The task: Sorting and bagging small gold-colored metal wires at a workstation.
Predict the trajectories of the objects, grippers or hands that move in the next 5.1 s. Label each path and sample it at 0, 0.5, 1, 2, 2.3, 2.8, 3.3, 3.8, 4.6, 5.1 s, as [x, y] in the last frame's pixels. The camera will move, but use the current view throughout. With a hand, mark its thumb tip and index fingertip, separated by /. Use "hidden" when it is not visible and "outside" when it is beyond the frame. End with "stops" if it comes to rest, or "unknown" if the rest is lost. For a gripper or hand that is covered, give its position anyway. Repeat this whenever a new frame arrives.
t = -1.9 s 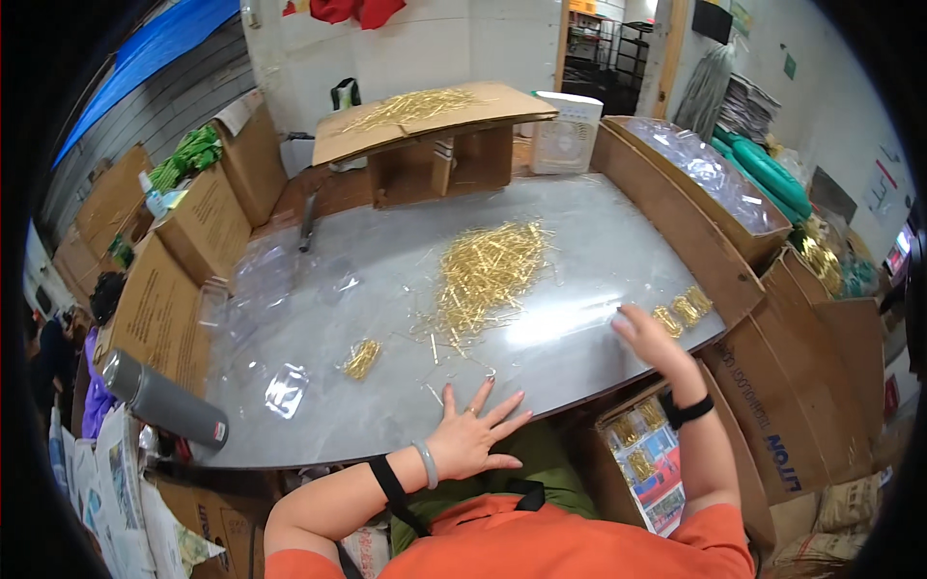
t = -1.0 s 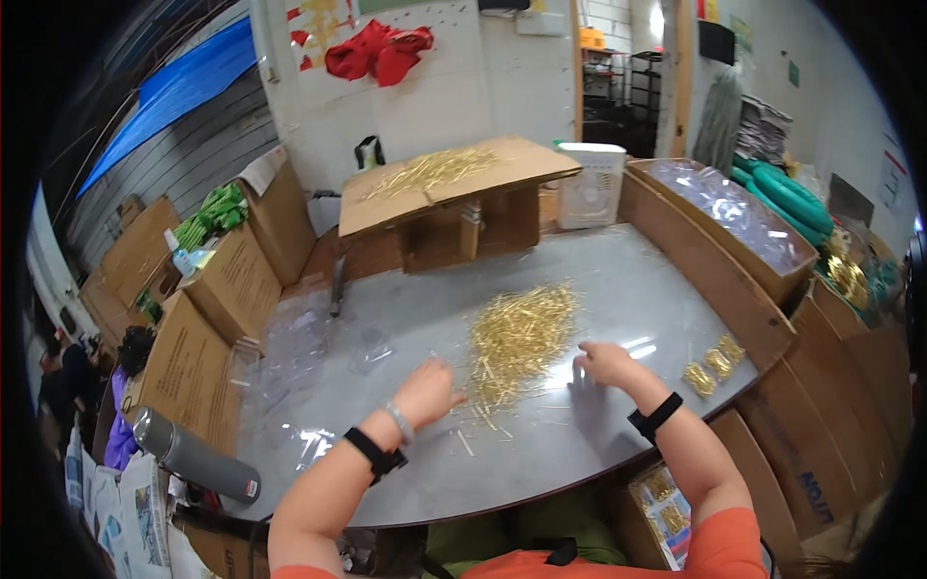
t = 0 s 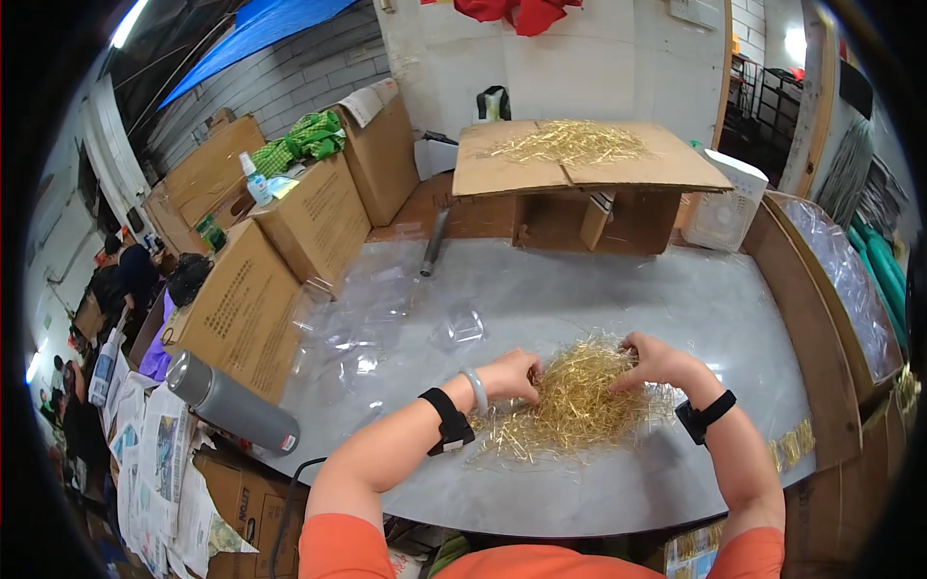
large tangled pile of gold wires: [585, 394] [611, 332] [623, 259] [605, 279] [635, 253] [595, 331] [600, 311] [611, 319] stops
left hand: [534, 398]/[533, 376] [551, 346]/[556, 312] [560, 275]/[554, 265] [543, 355]/[556, 317] [547, 284]/[552, 259] [511, 342]/[515, 330] [532, 305]/[530, 291] [487, 406]/[494, 380] [547, 532]/[551, 498] [576, 529]/[578, 485]
right hand: [611, 388]/[623, 348] [656, 341]/[661, 302] [671, 272]/[683, 234] [657, 281]/[662, 248] [689, 251]/[697, 220] [642, 330]/[644, 308] [633, 305]/[643, 283] [586, 424]/[578, 396] [563, 505]/[575, 473] [603, 491]/[615, 468]

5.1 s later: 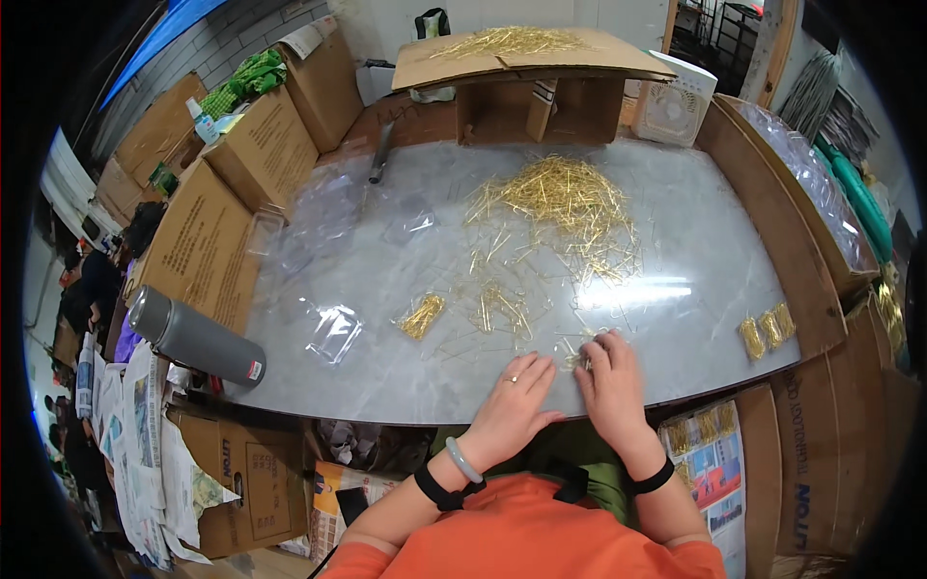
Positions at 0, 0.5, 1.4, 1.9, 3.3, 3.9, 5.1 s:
small bunch of gold wires: [574, 359] [562, 367] [572, 379] [572, 376] [547, 383] [535, 388] [534, 384]
left hand: [559, 416]/[553, 365] [537, 415]/[525, 363] [570, 405]/[567, 357] [554, 402]/[555, 354] [536, 401]/[533, 352] [519, 404]/[526, 362] [527, 405]/[527, 363]
right hand: [581, 373]/[589, 344] [601, 379]/[615, 345] [587, 390]/[587, 360] [571, 391]/[589, 348] [579, 400]/[576, 373] [550, 408]/[550, 372] [552, 396]/[548, 372]

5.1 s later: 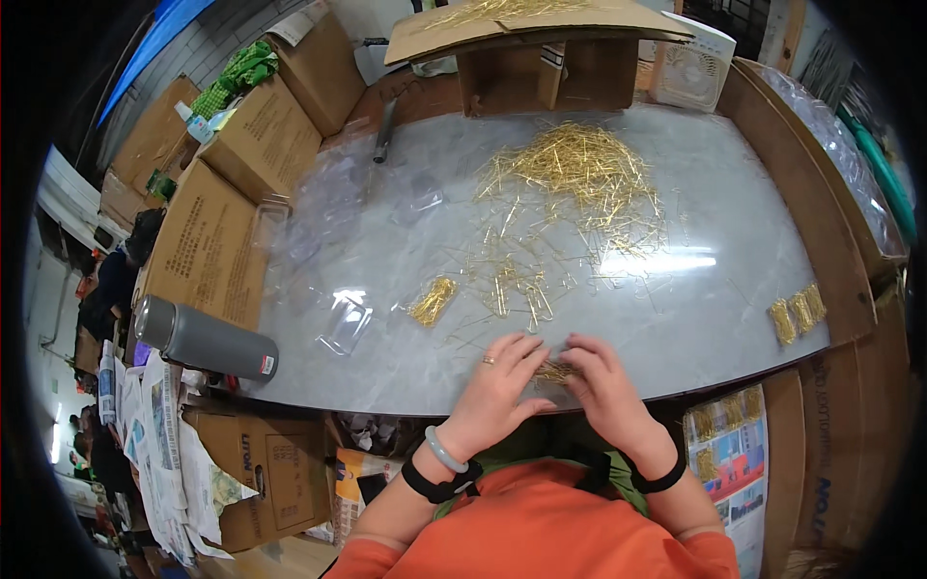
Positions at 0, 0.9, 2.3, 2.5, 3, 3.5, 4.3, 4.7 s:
right hand: [571, 385]/[566, 360] [559, 375]/[550, 349] [558, 332]/[544, 320] [561, 311]/[550, 304] [582, 317]/[572, 307] [592, 326]/[575, 313] [624, 365]/[615, 348] [580, 398]/[585, 366]

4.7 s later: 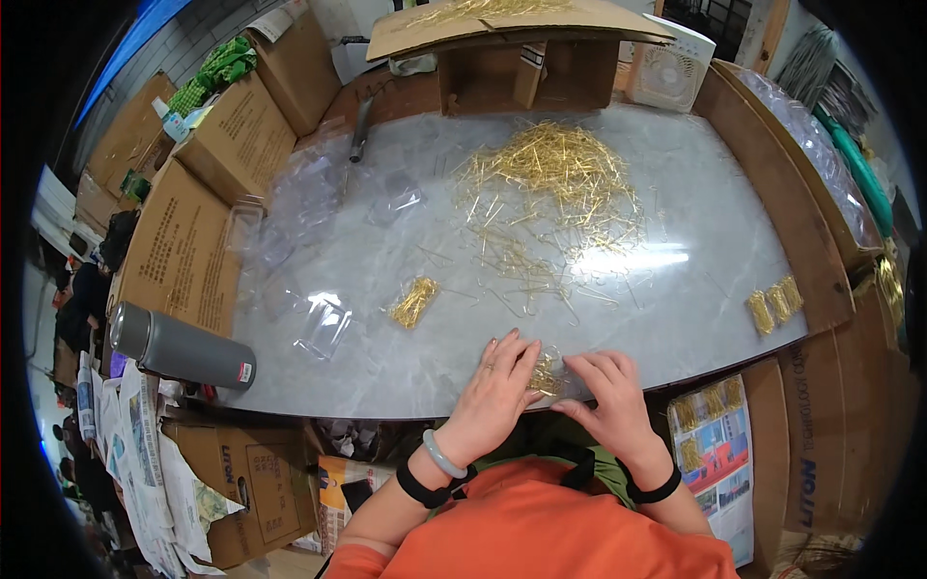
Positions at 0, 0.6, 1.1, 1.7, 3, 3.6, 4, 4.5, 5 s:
small bunch of gold wires: [545, 373] [547, 365] [547, 361] [543, 364] [527, 371] [519, 380] [515, 438] hidden hidden
clear plastic tray of gold wires: [413, 301] [413, 301] [413, 301] [413, 301] [424, 312] [523, 441] [517, 448] [516, 375] [529, 378]
left hand: [536, 393]/[537, 342] [543, 387]/[539, 341] [533, 388]/[541, 336] [524, 384]/[528, 330] [403, 331]/[409, 340] [497, 447]/[502, 451] [491, 454]/[498, 453] [503, 378]/[491, 344] [522, 396]/[504, 355]
right hand: [567, 393]/[571, 361] [583, 379]/[584, 332] [576, 378]/[573, 351] [556, 380]/[556, 333] [562, 381]/[545, 356] [553, 394]/[538, 366] [541, 448]/[526, 426] [543, 378]/[525, 355] [551, 374]/[549, 342]

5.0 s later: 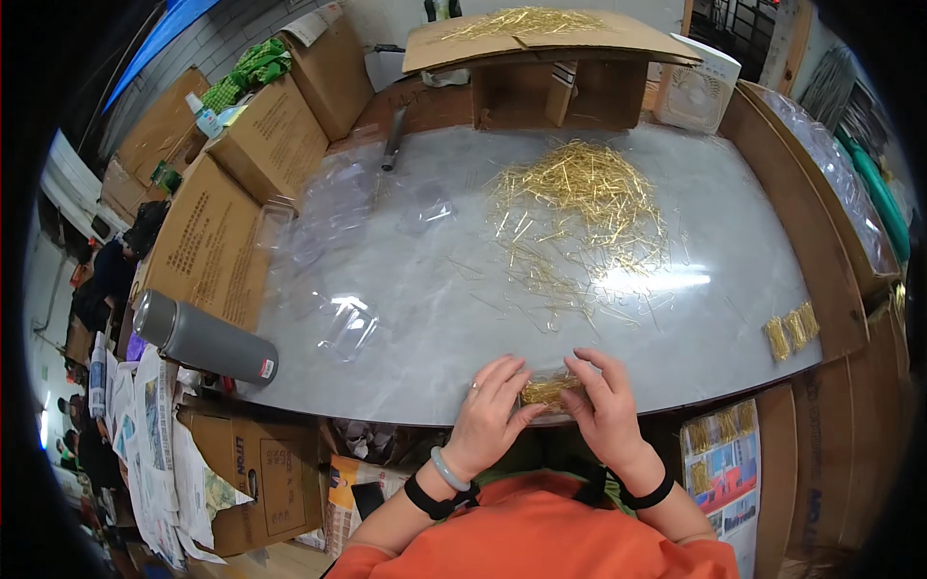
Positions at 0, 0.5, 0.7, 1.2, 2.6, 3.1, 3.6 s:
left hand: [540, 410]/[526, 369] [556, 412]/[541, 362] [558, 410]/[544, 362] [559, 408]/[541, 358] [540, 425]/[525, 347] [526, 394]/[521, 345] [509, 388]/[511, 347]
right hand: [570, 390]/[570, 359] [601, 379]/[597, 361] [593, 375]/[588, 365] [589, 372]/[593, 358] [536, 428]/[563, 374] [532, 409]/[551, 362] [539, 398]/[555, 354]

